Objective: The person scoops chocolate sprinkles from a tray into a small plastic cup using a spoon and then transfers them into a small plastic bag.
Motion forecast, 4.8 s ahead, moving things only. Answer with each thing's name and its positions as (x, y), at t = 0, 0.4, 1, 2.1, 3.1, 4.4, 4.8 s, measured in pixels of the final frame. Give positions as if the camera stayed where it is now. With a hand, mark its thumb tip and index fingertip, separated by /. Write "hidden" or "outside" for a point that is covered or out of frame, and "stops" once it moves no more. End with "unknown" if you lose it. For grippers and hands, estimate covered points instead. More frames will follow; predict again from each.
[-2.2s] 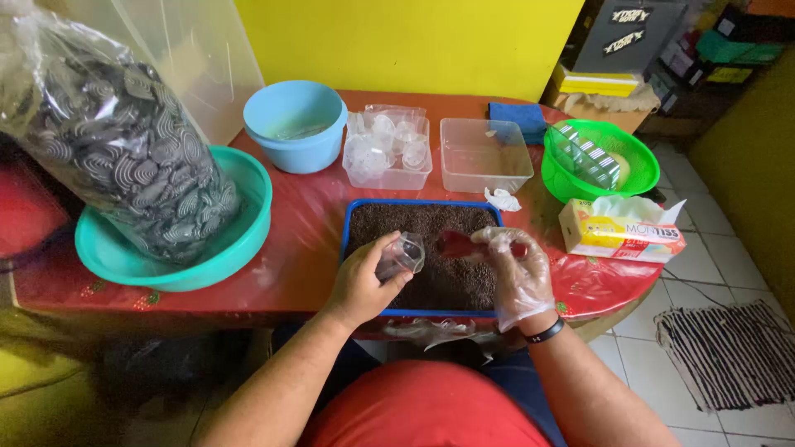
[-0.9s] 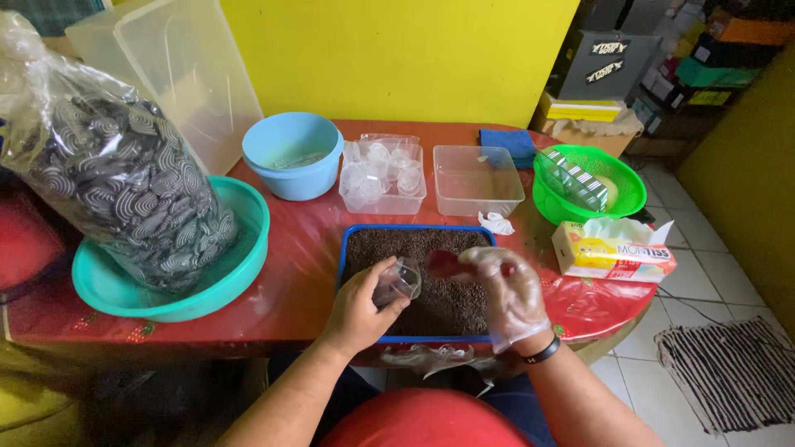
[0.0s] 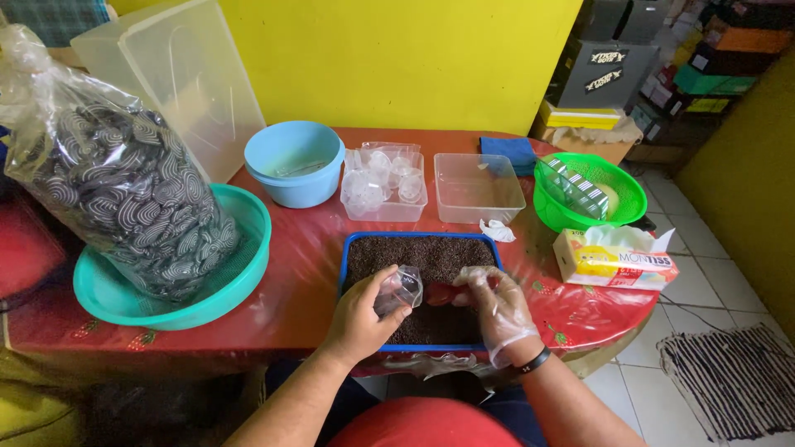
red plastic spoon: (450, 293) (450, 270) (450, 290) (469, 293) (464, 277) (440, 281) (457, 293)
right hand: (474, 272)/(465, 280) (476, 266)/(460, 268) (468, 271)/(460, 277) (482, 274)/(477, 282) (486, 266)/(477, 273) (459, 281)/(450, 282) (474, 286)/(465, 291)

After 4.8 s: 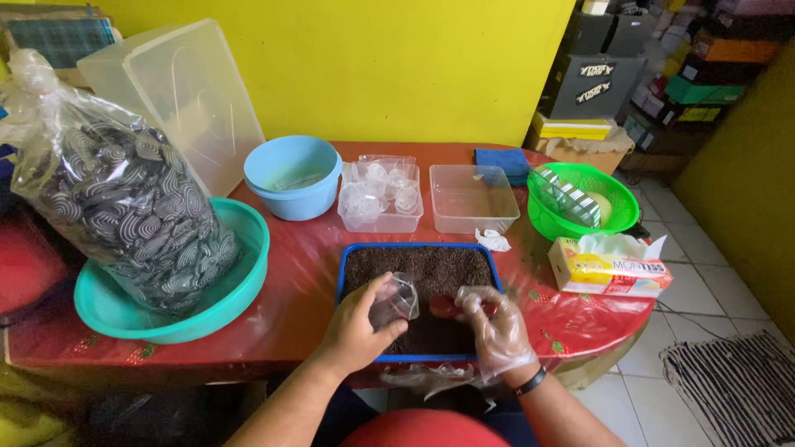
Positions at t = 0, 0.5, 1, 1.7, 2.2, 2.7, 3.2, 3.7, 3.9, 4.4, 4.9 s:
red plastic spoon: (452, 305) (452, 314) (454, 317) (452, 316) (455, 319) (455, 318) (448, 313) (447, 312) (452, 296) (420, 300) (457, 314)
empty clear plastic container: (473, 197) (473, 197) (473, 197) (473, 197) (471, 200) (471, 211) (464, 212) stops
left hand: (404, 324)/(389, 276) (383, 233)/(383, 207) (384, 239)/(383, 215) (415, 226)/(421, 202) (434, 233)/(449, 220) (431, 242)/(437, 230) (400, 325)/(388, 262) (405, 319)/(389, 285) stops
right hand: (468, 299)/(460, 303) (464, 309)/(457, 312) (464, 312)/(457, 312) (465, 312)/(458, 311) (469, 311)/(460, 314) (469, 310)/(461, 314) (457, 312)/(452, 309) (458, 303)/(453, 305) (472, 284)/(469, 289) (432, 302)/(427, 305) (460, 300)/(454, 304)

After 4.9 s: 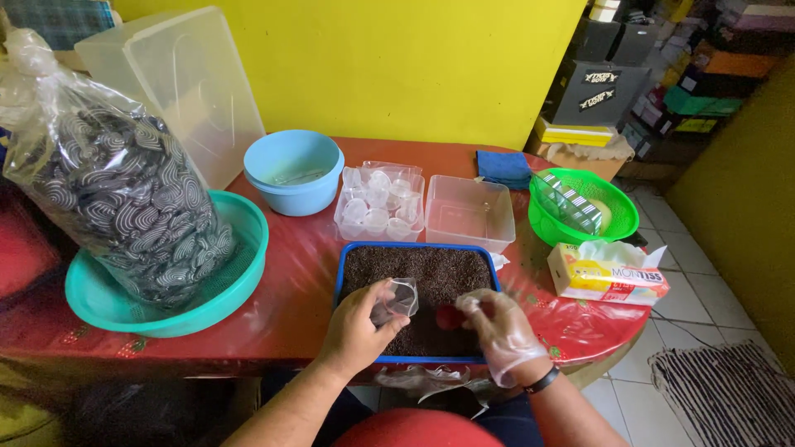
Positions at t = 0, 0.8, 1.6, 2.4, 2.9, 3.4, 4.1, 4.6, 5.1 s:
red plastic spoon: (458, 315) (451, 288) (444, 314) (446, 289) (448, 314) (446, 287) (443, 315) (446, 288) (452, 306)
right hand: (463, 302)/(456, 305) (468, 278)/(461, 287) (443, 305)/(441, 304) (469, 282)/(458, 283) (445, 303)/(444, 305) (461, 284)/(459, 293) (443, 306)/(441, 303) (466, 278)/(462, 287) (453, 297)/(451, 295)

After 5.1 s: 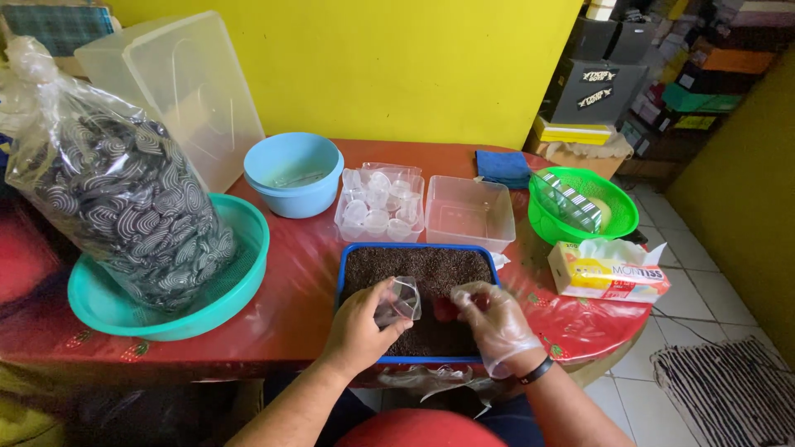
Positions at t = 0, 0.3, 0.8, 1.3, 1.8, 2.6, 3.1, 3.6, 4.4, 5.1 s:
red plastic spoon: (455, 307) (447, 314) (434, 291) (446, 314) (455, 283) (444, 314) (437, 286) (451, 317) (456, 289) (458, 288)
right hand: (456, 297)/(453, 295) (455, 295)/(451, 299) (452, 290)/(442, 288) (446, 304)/(444, 301) (477, 267)/(473, 272) (450, 296)/(447, 300) (457, 282)/(447, 282) (454, 303)/(452, 301) (474, 281)/(468, 283) (487, 271)/(479, 277)

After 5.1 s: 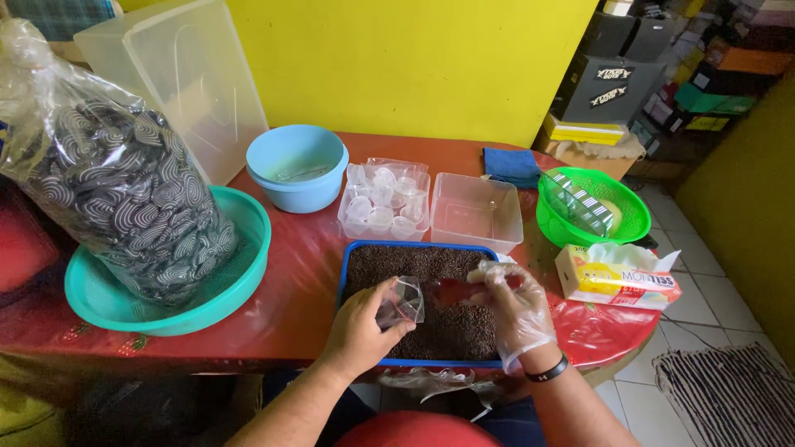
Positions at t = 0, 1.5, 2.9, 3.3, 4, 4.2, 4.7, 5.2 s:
small clear plastic bag: (401, 303) (398, 305) (404, 282) (408, 278) (418, 291) (421, 291) (423, 288) (428, 293)
red plastic spoon: (462, 291) (438, 287) (463, 303) stops
left hand: (411, 326)/(397, 281) (411, 325)/(397, 280) (411, 293)/(410, 264) (416, 275)/(412, 267) (423, 323)/(432, 273) (424, 322)/(432, 279) (432, 305)/(437, 290) (441, 311)/(438, 290)
right hand: (493, 274)/(484, 279) (460, 287)/(451, 284) (473, 298)/(466, 292) stops

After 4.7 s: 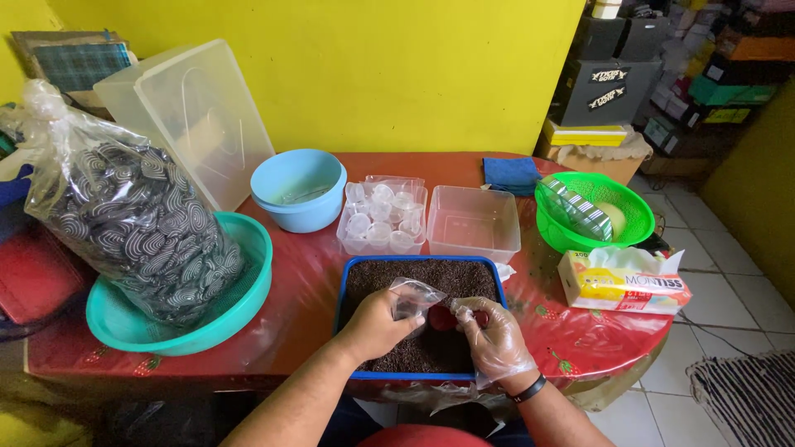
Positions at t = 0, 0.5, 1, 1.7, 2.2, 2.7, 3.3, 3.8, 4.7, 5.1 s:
small clear plastic bag: (412, 302) (418, 307) (394, 299) (344, 303) (339, 316) (338, 315) (340, 311) (364, 306) stops
red plastic spoon: (452, 318) (452, 319) (452, 318) (451, 317) (446, 291) (372, 254) (426, 282) (463, 304) (472, 316) (439, 349)
left hand: (421, 319)/(427, 304) (431, 325)/(427, 303) (410, 300)/(392, 261) (367, 316)/(333, 276) (351, 316)/(326, 292) (355, 325)/(330, 293) (335, 323)/(331, 287) (371, 317)/(353, 284) (367, 314)/(356, 283) (372, 317)/(359, 286)
right hand: (461, 312)/(456, 306) (461, 313)/(456, 307) (460, 312)/(455, 306) (457, 312)/(454, 306) (460, 278)/(453, 278) (374, 248)/(376, 249) (430, 280)/(425, 281) (479, 295)/(469, 295) (489, 298)/(492, 300) (443, 327)/(441, 323)

